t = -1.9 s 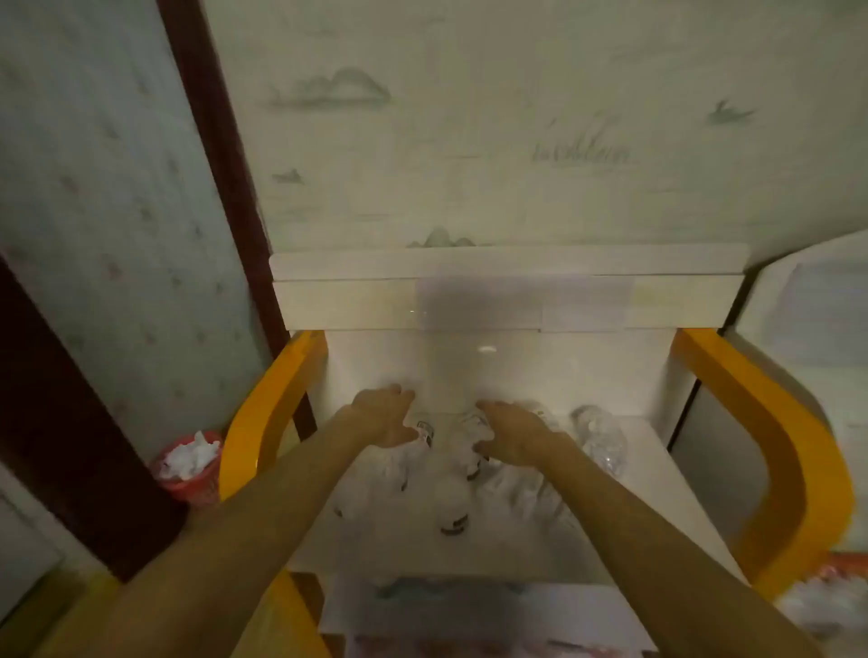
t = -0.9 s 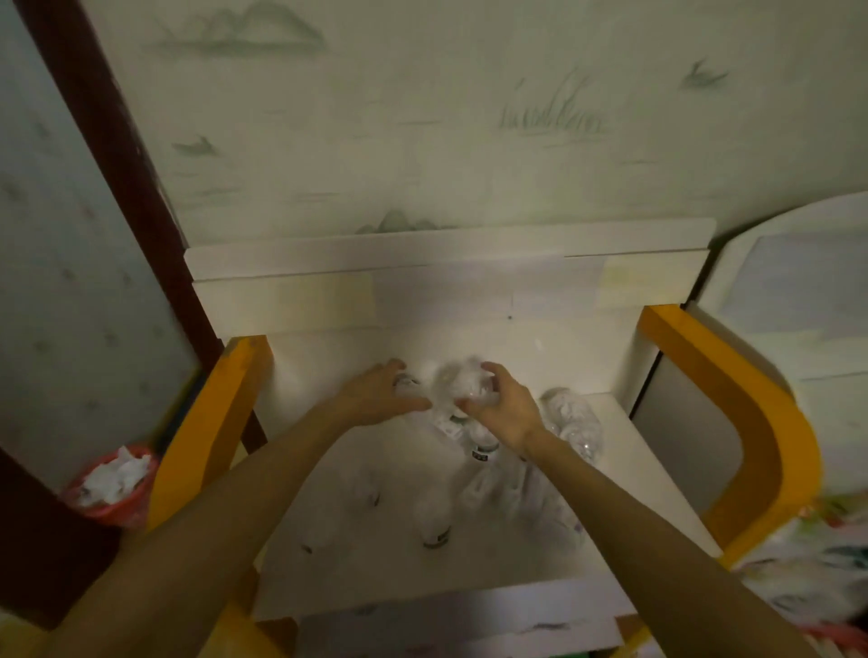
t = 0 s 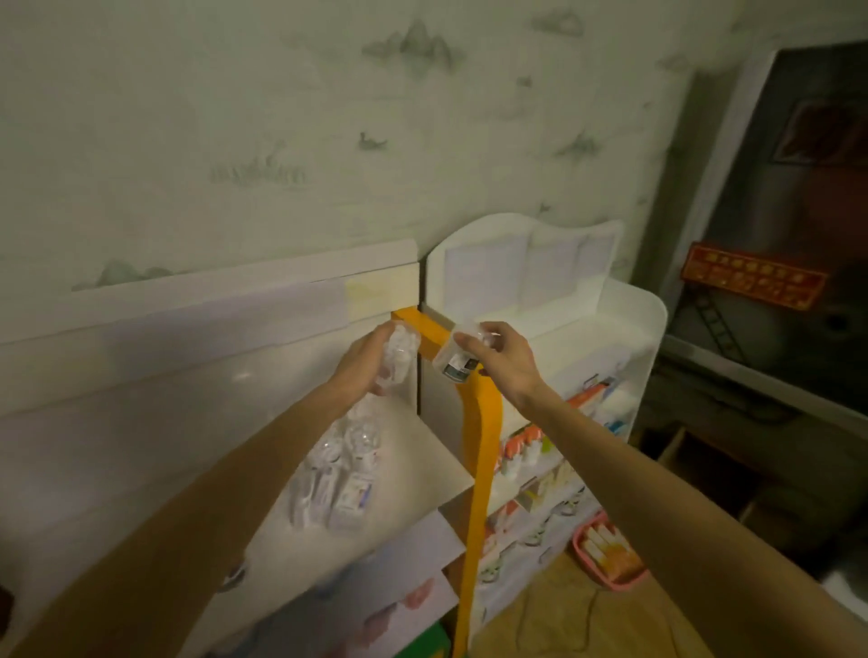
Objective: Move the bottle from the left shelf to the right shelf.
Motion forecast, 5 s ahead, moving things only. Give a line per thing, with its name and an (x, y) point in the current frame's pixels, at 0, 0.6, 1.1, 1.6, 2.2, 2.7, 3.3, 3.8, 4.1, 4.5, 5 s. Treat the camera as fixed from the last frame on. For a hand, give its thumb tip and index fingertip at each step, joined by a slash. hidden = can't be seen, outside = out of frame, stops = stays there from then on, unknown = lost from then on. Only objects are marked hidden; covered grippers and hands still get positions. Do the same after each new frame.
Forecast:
small clear bottle with black label: (399, 355) (567, 318) (538, 333) (497, 356) (494, 370) stops
small clear bottle with black label: (461, 354) (621, 349) (594, 339) (523, 347) (511, 361) stops
small clear bottle with black label: (231, 573) (231, 573) (231, 573) (231, 573) (231, 573) (231, 573) (231, 573) (231, 573) (231, 573) (218, 559) (211, 539)
left hand: (388, 323)/(394, 335) (597, 308)/(561, 323) (554, 331)/(528, 321) (517, 345)/(493, 349) (501, 357)/(474, 353) (499, 316)/(479, 317) (417, 327)/(385, 337) (236, 487)/(196, 496) (229, 529)/(178, 536) (252, 525)/(206, 520) (235, 509)/(198, 510)
right hand: (459, 334)/(477, 328) (623, 333)/(630, 329) (590, 333)/(598, 323) (525, 346)/(524, 331) (522, 355)/(512, 345) (519, 323)/(513, 311) (476, 287)/(470, 272) (344, 394)/(326, 373) (286, 458)/(265, 430) (256, 476)/(244, 451) (255, 472)/(253, 453)

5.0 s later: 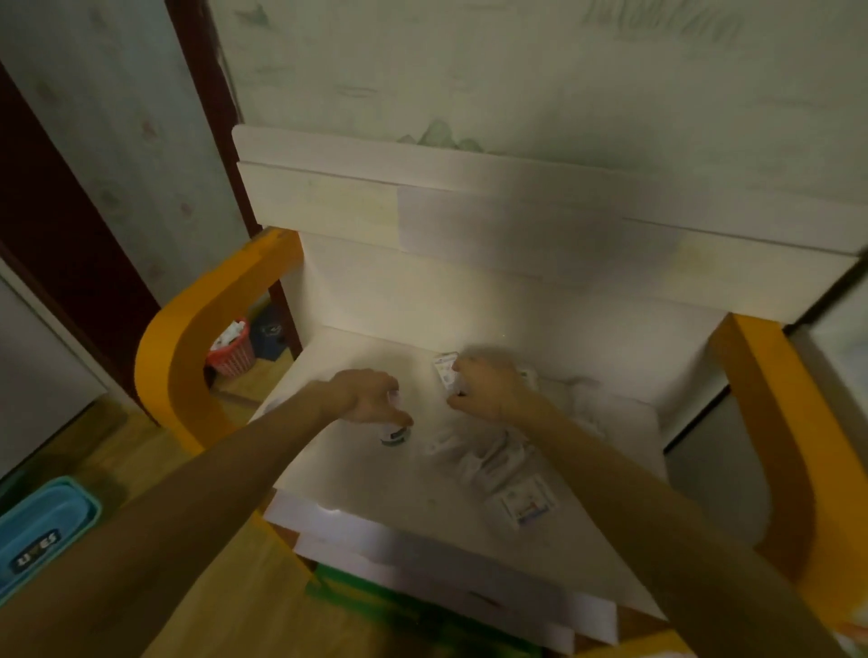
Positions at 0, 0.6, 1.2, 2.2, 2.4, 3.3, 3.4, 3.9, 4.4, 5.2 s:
small clear bottle with black label: (393, 421) (477, 400) outside outside outside outside stops
small clear bottle with black label: hidden (560, 415) outside outside outside outside outside stops
left hand: (415, 419)/(396, 392) (489, 424)/(478, 366) outside outside outside outside outside outside (474, 542)/(427, 465) (302, 435)/(271, 368)
right hand: (449, 397)/(461, 375) (528, 422)/(585, 375) outside outside outside outside outside outside (628, 516)/(640, 440) (338, 417)/(340, 353)

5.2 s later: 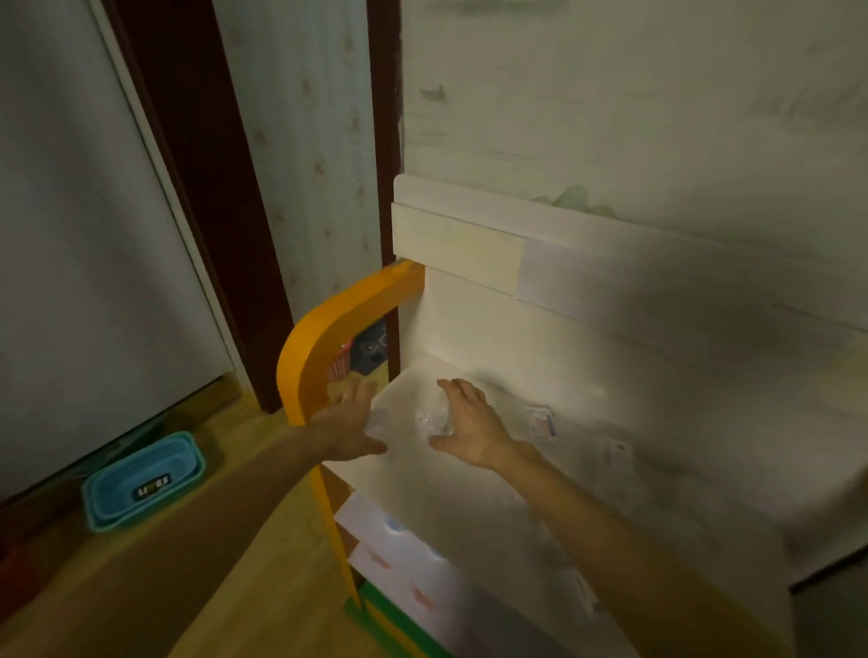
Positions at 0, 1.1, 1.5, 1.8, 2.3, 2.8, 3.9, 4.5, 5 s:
small clear bottle: (373, 423) (408, 423) (475, 413) (637, 451) outside outside outside outside outside
small clear bottle with black label: (434, 414) (453, 441) (541, 444) (801, 576) hidden hidden outside hidden hidden
left hand: (392, 446)/(379, 379) (402, 444)/(417, 401) (460, 442)/(468, 385) (654, 512)/(644, 417) outside outside outside outside outside
right hand: (427, 438)/(441, 380) (429, 457)/(458, 415) (509, 453)/(574, 415) (749, 561)/outside unknown

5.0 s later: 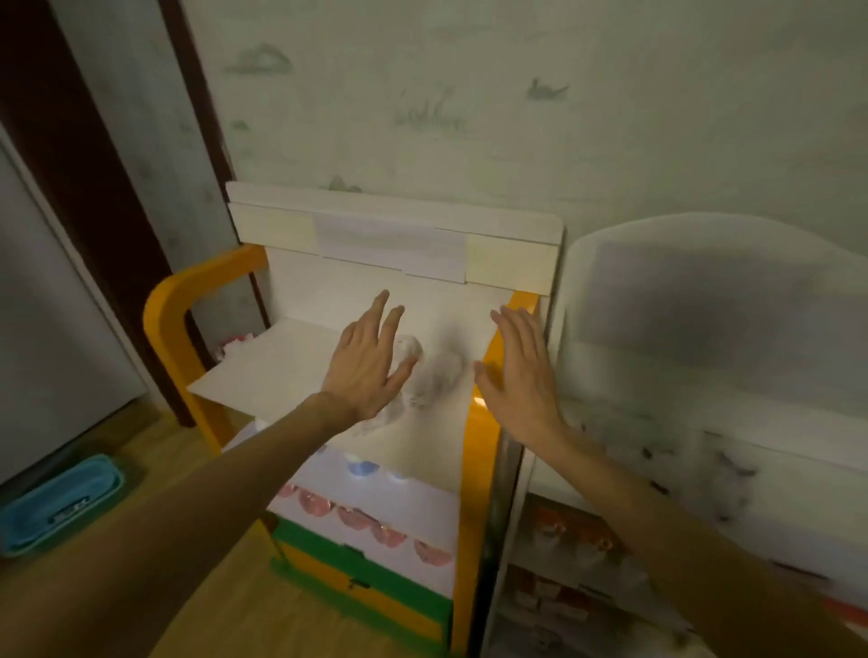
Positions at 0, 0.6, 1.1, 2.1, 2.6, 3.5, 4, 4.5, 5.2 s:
round clear plastic bottle: (392, 369) (392, 369) (392, 369) (363, 330) (347, 327) (629, 467) (835, 555) outside (794, 482)
round clear plastic bottle: (415, 383) (415, 383) (410, 372) (394, 353) (374, 354) (722, 570) outside outside outside
left hand: (416, 353)/(398, 309) (303, 388)/(288, 339) (374, 366)/(376, 330) (359, 342)/(366, 306) (348, 334)/(355, 302) (642, 502)/(647, 438) outside/(855, 511) outside (830, 488)/(790, 439)
right hand: (480, 359)/(496, 315) (381, 377)/(409, 341) (395, 386)/(416, 364) (376, 367)/(405, 331) (349, 356)/(397, 328) (678, 550)/(791, 534) outside outside (851, 503)/(866, 464)

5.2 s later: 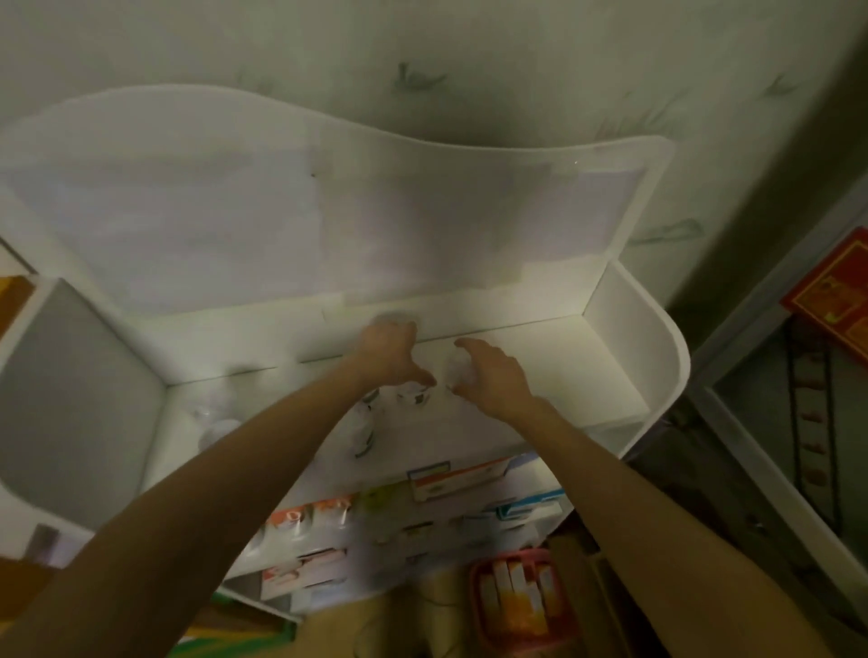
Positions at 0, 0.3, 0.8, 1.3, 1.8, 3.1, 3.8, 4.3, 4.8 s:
round clear plastic bottle: outside outside outside outside outside outside outside outside (216, 564)
left hand: (436, 378)/(407, 338) (439, 376)/(408, 345) (405, 369)/(378, 320) (69, 396)/(27, 332) outside outside outside outside (3, 638)/outside
right hand: (451, 385)/(460, 339) (456, 380)/(455, 336) (444, 344)/(453, 305) (230, 368)/(240, 308) outside outside outside outside (106, 645)/(230, 535)

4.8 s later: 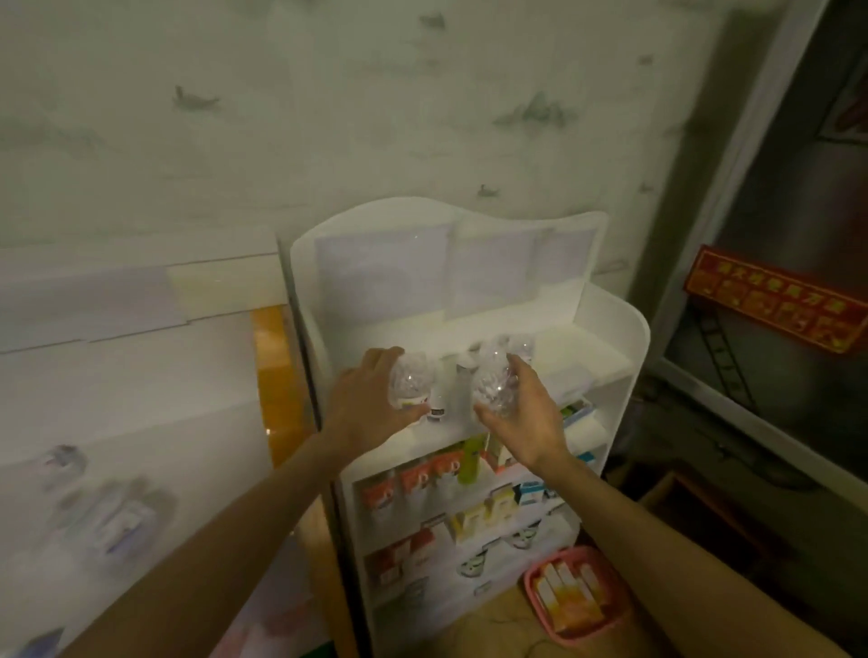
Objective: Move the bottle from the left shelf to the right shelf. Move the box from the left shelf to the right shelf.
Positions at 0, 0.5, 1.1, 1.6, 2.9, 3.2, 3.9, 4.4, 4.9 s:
round clear plastic bottle: (411, 380) (517, 392) (530, 366) (525, 370) (569, 346) (569, 346) (536, 358) (523, 365) hidden
round clear plastic bottle: (494, 385) (586, 401) (557, 362) (547, 362) (529, 327) (562, 326) (552, 353) (550, 358) hidden
left hand: (432, 407)/(403, 351) (525, 417)/(512, 366) (536, 386)/(525, 352) (525, 393)/(512, 364) (536, 340)/(516, 316) (570, 337)/(550, 316) (540, 369)/(525, 352) (520, 346)/(494, 334) (418, 308)/(383, 292)
right hand: (475, 404)/(512, 355) (572, 411)/(594, 381) (550, 376)/(561, 350) (543, 379)/(546, 352) (568, 349)/(556, 325) (585, 345)/(577, 325) (551, 363)/(546, 345) (545, 335)/(542, 319) (462, 317)/(456, 303)

